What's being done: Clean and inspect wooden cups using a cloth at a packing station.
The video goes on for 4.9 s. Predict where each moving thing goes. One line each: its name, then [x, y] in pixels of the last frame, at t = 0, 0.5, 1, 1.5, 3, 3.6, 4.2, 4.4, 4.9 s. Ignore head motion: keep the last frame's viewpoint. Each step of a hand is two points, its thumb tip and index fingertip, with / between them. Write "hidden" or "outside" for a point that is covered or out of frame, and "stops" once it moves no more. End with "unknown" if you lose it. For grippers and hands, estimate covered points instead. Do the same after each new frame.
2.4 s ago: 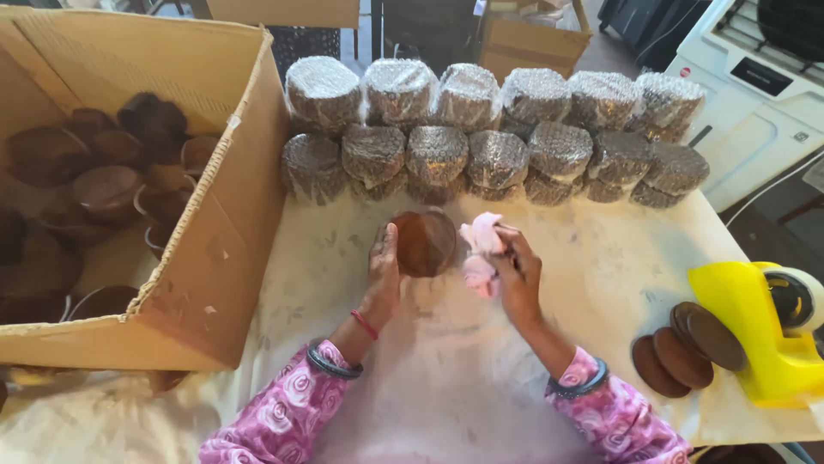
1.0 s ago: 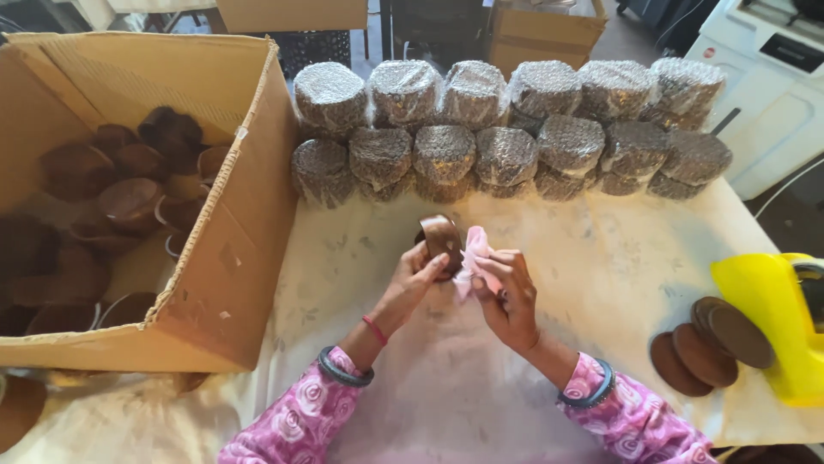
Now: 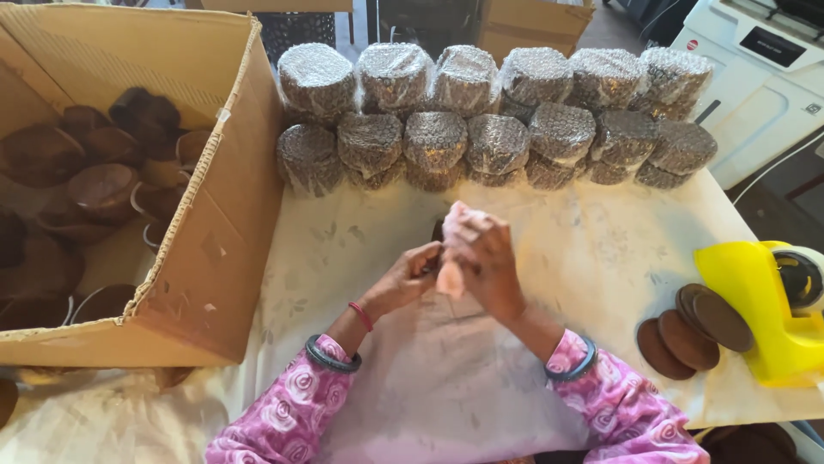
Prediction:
wooden cup-shaped holder: [439, 240] [443, 240] [447, 246] [442, 252] [455, 267] [443, 264] [447, 275] [458, 265] [447, 288]
pink cloth: [455, 247] [468, 256] [461, 258] [457, 255] [479, 253] [474, 245] [478, 273] [488, 268] [456, 263]
left hand: [447, 275]/[458, 257] [460, 293]/[461, 268] [443, 294]/[458, 269] [439, 291]/[444, 230] [465, 283]/[475, 266] [435, 251]/[452, 232] [420, 245]/[415, 228] [484, 296]/[430, 226] [440, 260]/[463, 253]
right hand: [456, 252]/[456, 226] [480, 237]/[478, 223] [452, 257]/[459, 229] [454, 261]/[458, 222] [480, 263]/[490, 224] [483, 234]/[487, 211] [477, 258]/[473, 235] [490, 256]/[483, 237] [466, 279]/[466, 261]

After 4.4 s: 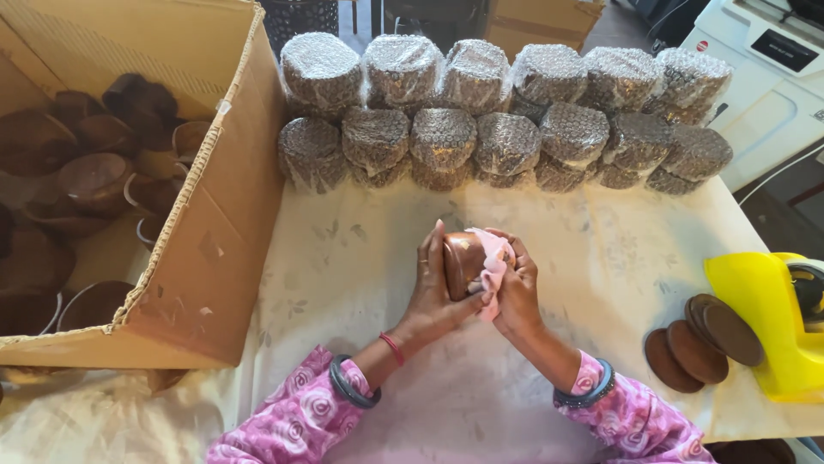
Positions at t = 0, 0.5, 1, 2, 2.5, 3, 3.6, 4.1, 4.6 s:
wooden cup-shaped holder: [462, 264] [450, 287] [438, 265] [442, 265] [459, 263] [456, 270] [462, 268] [465, 265] [469, 265]
pink cloth: [493, 268] [461, 263] [445, 261] [447, 273] [483, 271] [473, 273] hidden hidden [486, 275]
left hand: [488, 297]/[435, 223] [444, 258]/[467, 252] [420, 233]/[450, 234] [432, 246]/[455, 232] [464, 276]/[441, 219] [455, 268]/[435, 214] [474, 289]/[440, 215] [472, 283]/[443, 218] [472, 279]/[448, 219]
right hand: [496, 256]/[489, 236] [470, 279]/[471, 260] [462, 290]/[446, 272] [451, 299]/[447, 267] [460, 274]/[462, 240] [458, 279]/[455, 252] [465, 276]/[461, 250] [466, 275]/[462, 250] [471, 274]/[464, 253]

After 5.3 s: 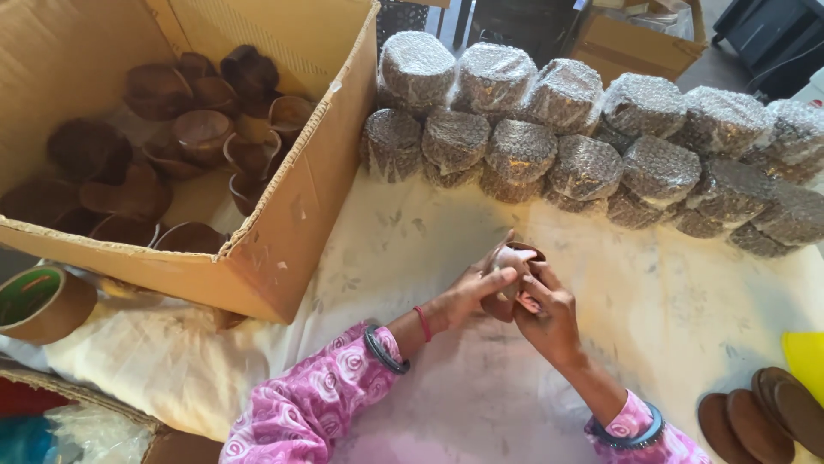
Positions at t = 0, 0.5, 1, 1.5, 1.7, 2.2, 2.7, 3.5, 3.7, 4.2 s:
pink cloth: [529, 286] [550, 254] [538, 279] [549, 271] [564, 265] [560, 283] [559, 325] [638, 379] [663, 325] [658, 316]
left hand: [511, 269]/[523, 241] [520, 274]/[536, 243] [492, 245]/[491, 226] [519, 287]/[504, 226] [513, 308]/[507, 222] [503, 296]/[490, 224] [496, 296]/[496, 229] [504, 294]/[501, 228] [508, 295]/[505, 229] [504, 302]/[506, 229]
right hand: [517, 293]/[511, 276] [540, 268]/[554, 241] [535, 269]/[544, 268] [552, 259]/[559, 250] [567, 255]/[574, 247] [552, 273]/[558, 270] [549, 320]/[546, 304] [629, 410]/[622, 368] [650, 353]/[669, 315] [662, 354]/[687, 310]

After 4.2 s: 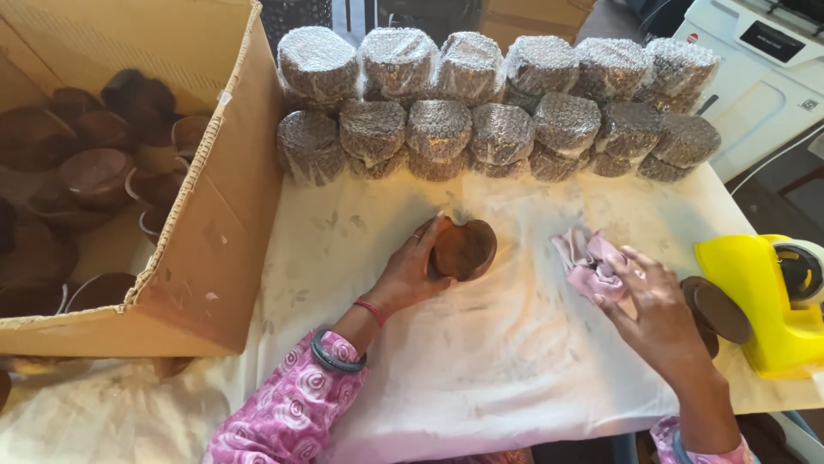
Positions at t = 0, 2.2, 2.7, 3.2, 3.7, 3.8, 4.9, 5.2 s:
wooden cup-shaped holder: [463, 250] [475, 252] [477, 254] [484, 257] [485, 251] [484, 252] [481, 250] [487, 242]
dark round wooden coaster: hidden hidden hidden hidden outside [781, 408] [582, 310] [565, 273]
brown round wooden coaster: hidden hidden hidden hidden outside [793, 421] [592, 321] [621, 340]
left hand: [453, 283]/[440, 212] [455, 287]/[448, 220] [456, 288]/[451, 223] [461, 290]/[460, 226] [455, 288]/[449, 224] [455, 288]/[449, 223] [457, 285]/[452, 222] [447, 266]/[452, 209]

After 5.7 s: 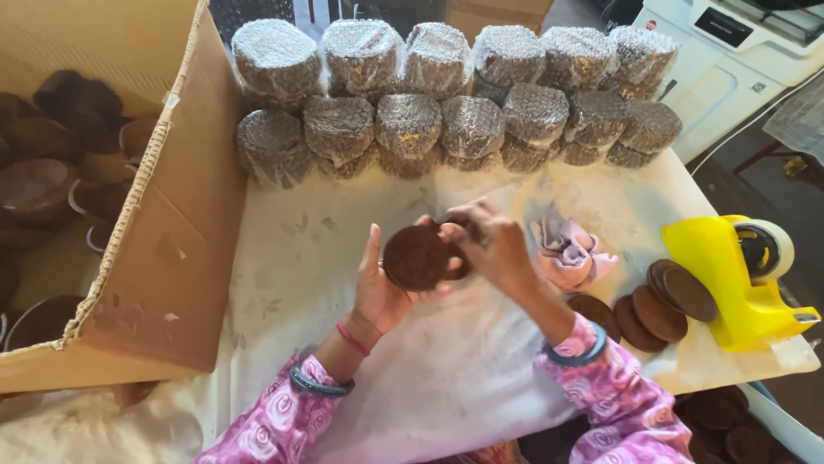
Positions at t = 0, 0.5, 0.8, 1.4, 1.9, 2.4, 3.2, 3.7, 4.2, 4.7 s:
pink cloth: [570, 254] [570, 254] [570, 254] [374, 253] [360, 245] [380, 232] [353, 253] [369, 247] [389, 240] [364, 272]
dark round wooden coaster: [416, 258] [378, 242] [383, 246] [370, 249] [360, 245] [368, 242] [361, 231] [357, 247] [373, 243] [352, 243]
left hand: [369, 225]/[428, 218] [344, 219]/[386, 208] [349, 221]/[391, 211] [343, 226]/[392, 223] [339, 219]/[366, 201] [344, 218]/[381, 204] [342, 233]/[366, 242] [343, 223]/[361, 201] [361, 222]/[376, 201] [327, 215]/[351, 212]
right hand: [445, 228]/[451, 212] [497, 222]/[508, 211] [538, 268]/[541, 220] [388, 253]/[387, 237] [368, 239]/[366, 227] [381, 228]/[382, 214] [363, 264]/[362, 242] [373, 245]/[375, 227] [390, 222]/[392, 211] [371, 245]/[367, 239]

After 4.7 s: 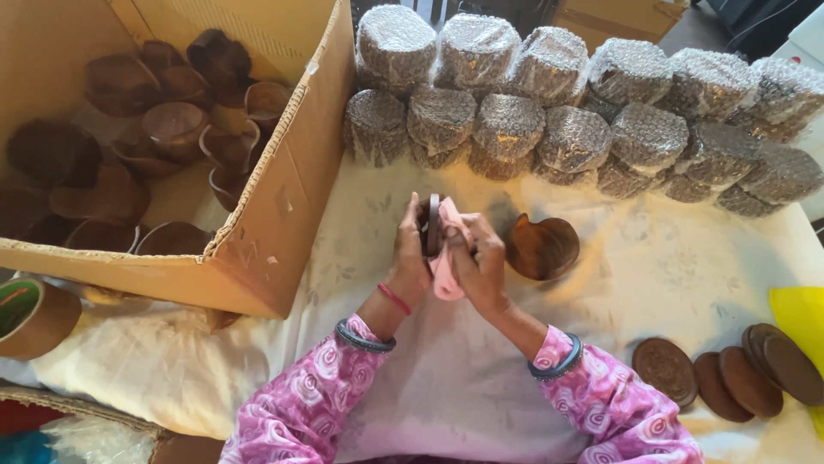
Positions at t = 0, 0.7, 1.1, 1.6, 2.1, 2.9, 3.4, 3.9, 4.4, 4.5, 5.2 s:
pink cloth: [448, 251] [458, 245] [465, 226] [448, 213] [462, 245] [475, 217] [458, 219] [441, 234] [449, 224] [447, 228] [482, 201]
dark round wooden coaster: [433, 226] [449, 239] [450, 237] [446, 229] [443, 221] [452, 248] [442, 235] [438, 216] [428, 214] [427, 214] [452, 229]
left hand: [416, 195]/[438, 197] [448, 220]/[464, 226] [433, 206]/[476, 207] [429, 206]/[469, 205] [423, 198]/[446, 215] [429, 202]/[469, 204] [427, 203]/[457, 199] [418, 200]/[457, 191] [434, 224]/[436, 175] [432, 219]/[435, 181] [468, 230]/[470, 213]
right hand: [456, 229]/[453, 223] [464, 215]/[455, 206] [465, 214]/[462, 192] [444, 240]/[443, 208] [467, 216]/[463, 203] [491, 210]/[492, 199] [447, 229]/[452, 201] [435, 248]/[437, 220] [448, 233]/[449, 203] [446, 235]/[447, 204] [476, 205]/[475, 189]

